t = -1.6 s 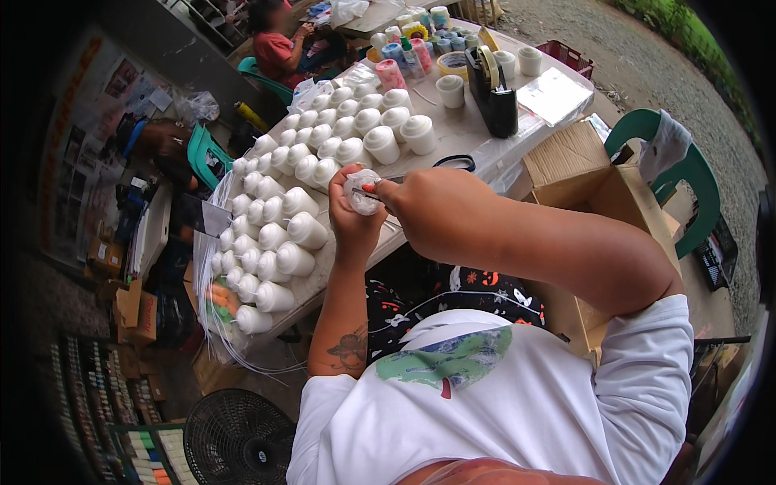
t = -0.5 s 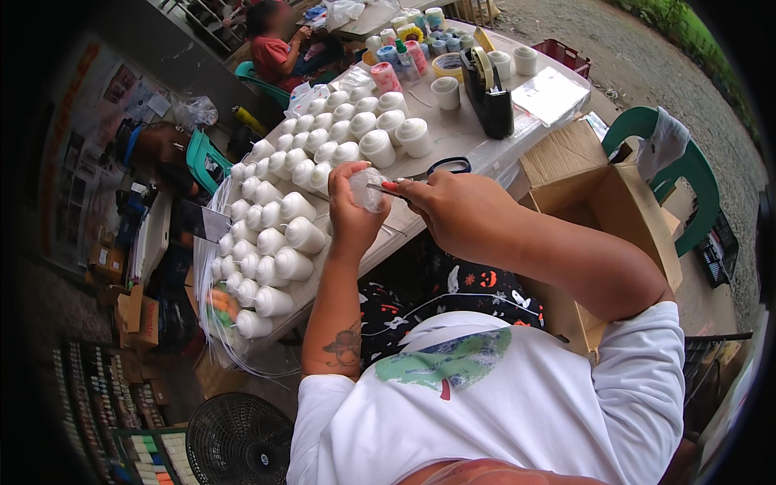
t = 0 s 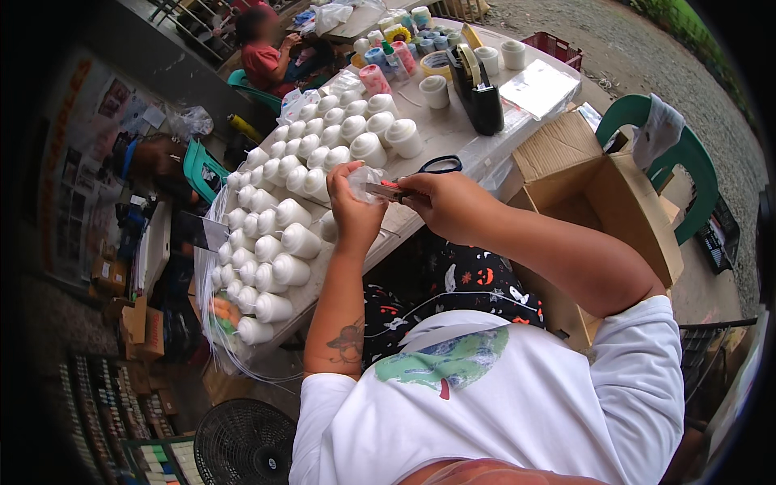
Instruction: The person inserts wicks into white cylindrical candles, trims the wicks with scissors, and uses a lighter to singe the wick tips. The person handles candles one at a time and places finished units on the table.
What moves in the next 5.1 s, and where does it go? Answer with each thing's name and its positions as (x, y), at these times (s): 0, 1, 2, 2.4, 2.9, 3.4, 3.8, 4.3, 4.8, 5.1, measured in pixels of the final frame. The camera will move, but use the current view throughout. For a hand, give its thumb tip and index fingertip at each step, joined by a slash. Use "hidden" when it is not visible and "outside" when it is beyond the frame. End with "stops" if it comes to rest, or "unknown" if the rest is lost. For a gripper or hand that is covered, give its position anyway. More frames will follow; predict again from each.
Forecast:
small clear plastic cup: (365, 184) (365, 184) (444, 135) (448, 124) (432, 133) stops
red utility knife: (388, 192) (387, 190) (503, 133) (503, 123) (475, 163) (404, 210) (390, 224) (392, 230) (395, 229) (396, 223)
white cylindrical candle: (329, 226) (329, 226) (329, 226) (329, 226) (329, 226) (344, 223) (342, 224) (343, 221) stops
left hand: (380, 194)/(356, 164) (387, 192)/(354, 167) (465, 148)/(427, 127) (470, 140)/(431, 113) (347, 253)/(305, 224) (368, 227)/(327, 208) (363, 218)/(332, 205) (355, 209)/(332, 200) (354, 212)/(344, 199) (354, 213)/(344, 200)
right hand: (412, 203)/(402, 195) (404, 196)/(403, 196) (522, 131)/(507, 129) (529, 122)/(513, 118) (495, 158)/(482, 159) (430, 211)/(425, 215) (414, 237)/(410, 231) (412, 249)/(407, 236) (415, 249)/(409, 234) (418, 245)/(411, 229)

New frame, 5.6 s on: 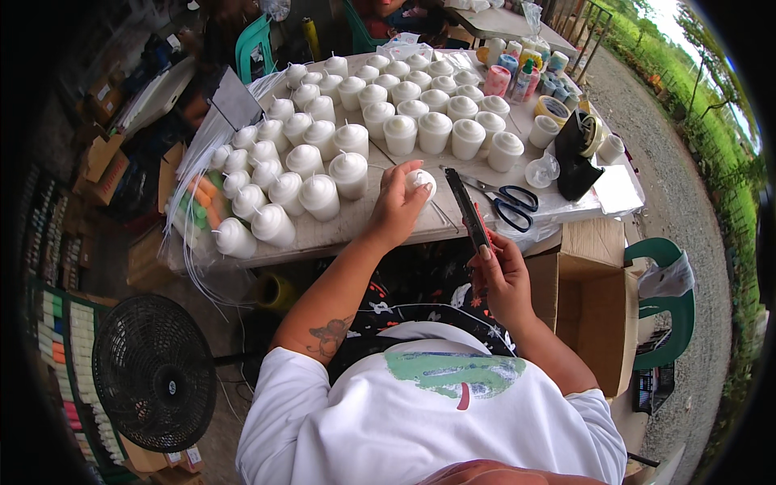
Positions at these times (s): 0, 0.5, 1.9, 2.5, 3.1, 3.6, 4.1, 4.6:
red utility knife: (470, 216) (527, 200) (488, 201) (490, 192) (488, 191) (489, 187) (479, 183) (482, 195)
left hand: (425, 187)/(418, 165) (414, 175)/(418, 162) (421, 198)/(419, 159) (417, 183)/(429, 168) (427, 180)/(434, 174) (431, 186)/(428, 163) (429, 189)/(422, 168) (429, 192)/(421, 162)
right hand: (484, 250)/(480, 232) (540, 229)/(531, 219) (506, 218)/(498, 215) (504, 202)/(503, 194) (502, 200)/(501, 192) (499, 198)/(499, 189) (496, 192)/(496, 183) (499, 203)/(501, 196)

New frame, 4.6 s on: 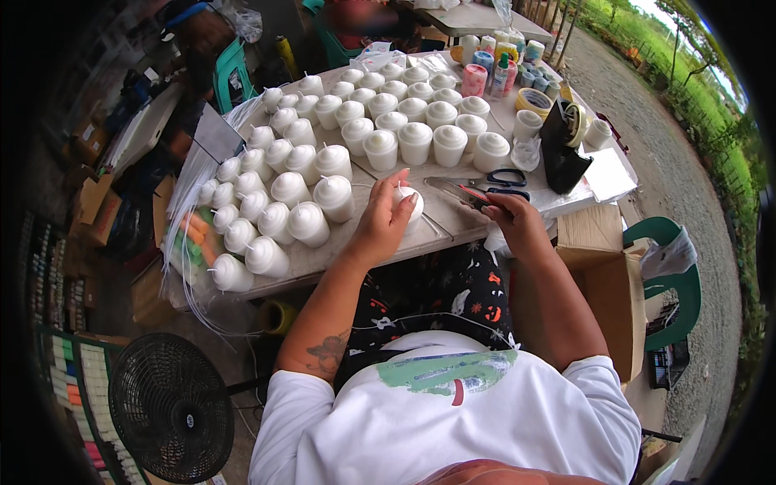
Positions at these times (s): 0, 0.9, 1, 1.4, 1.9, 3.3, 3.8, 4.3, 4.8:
red utility knife: (470, 200) (476, 224) (470, 228) (498, 235) (480, 252) (443, 218) (437, 220) (434, 224) (431, 229)
left hand: (416, 205)/(404, 176) (415, 214)/(417, 196) (417, 213)/(416, 197) (422, 213)/(397, 183) (411, 234)/(382, 192) (428, 236)/(413, 193) (432, 238)/(405, 195) (434, 234)/(400, 194) (435, 232)/(395, 196)
right hand: (488, 206)/(489, 198) (486, 255)/(484, 241) (484, 257)/(484, 244) (512, 251)/(505, 244) (489, 273)/(487, 259) (456, 228)/(441, 211) (454, 231)/(438, 215) (449, 244)/(432, 225) (449, 247)/(433, 226)

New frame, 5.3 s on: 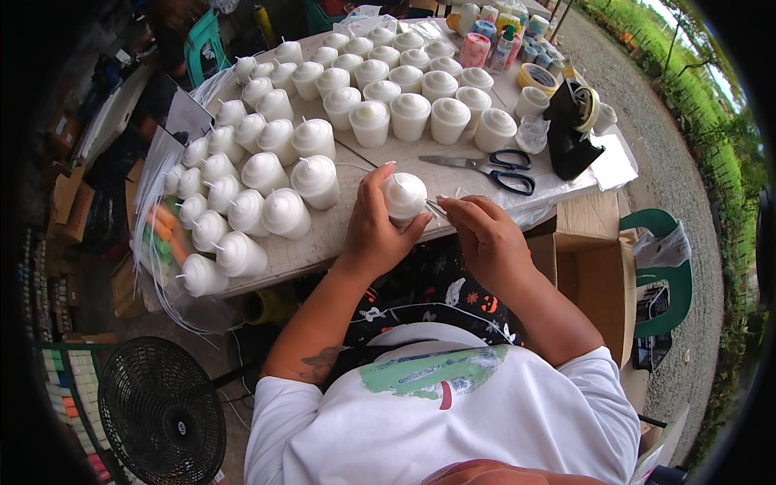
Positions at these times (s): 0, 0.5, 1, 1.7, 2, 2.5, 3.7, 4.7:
red utility knife: (438, 209) (532, 229) (526, 184) (532, 209) (529, 201) (536, 212) (528, 195) (534, 207)
left hand: (425, 218)/(388, 169) (430, 224)/(399, 172) (413, 231)/(413, 179) (419, 227)/(410, 176) (418, 228)/(409, 178) (419, 225)/(406, 175) (411, 231)/(408, 181) (412, 233)/(407, 182)
right hand: (455, 229)/(439, 205) (458, 217)/(442, 196) (455, 198)/(431, 183) (457, 217)/(436, 197) (451, 208)/(432, 188) (456, 217)/(436, 197) (449, 208)/(429, 191) (453, 221)/(429, 202)

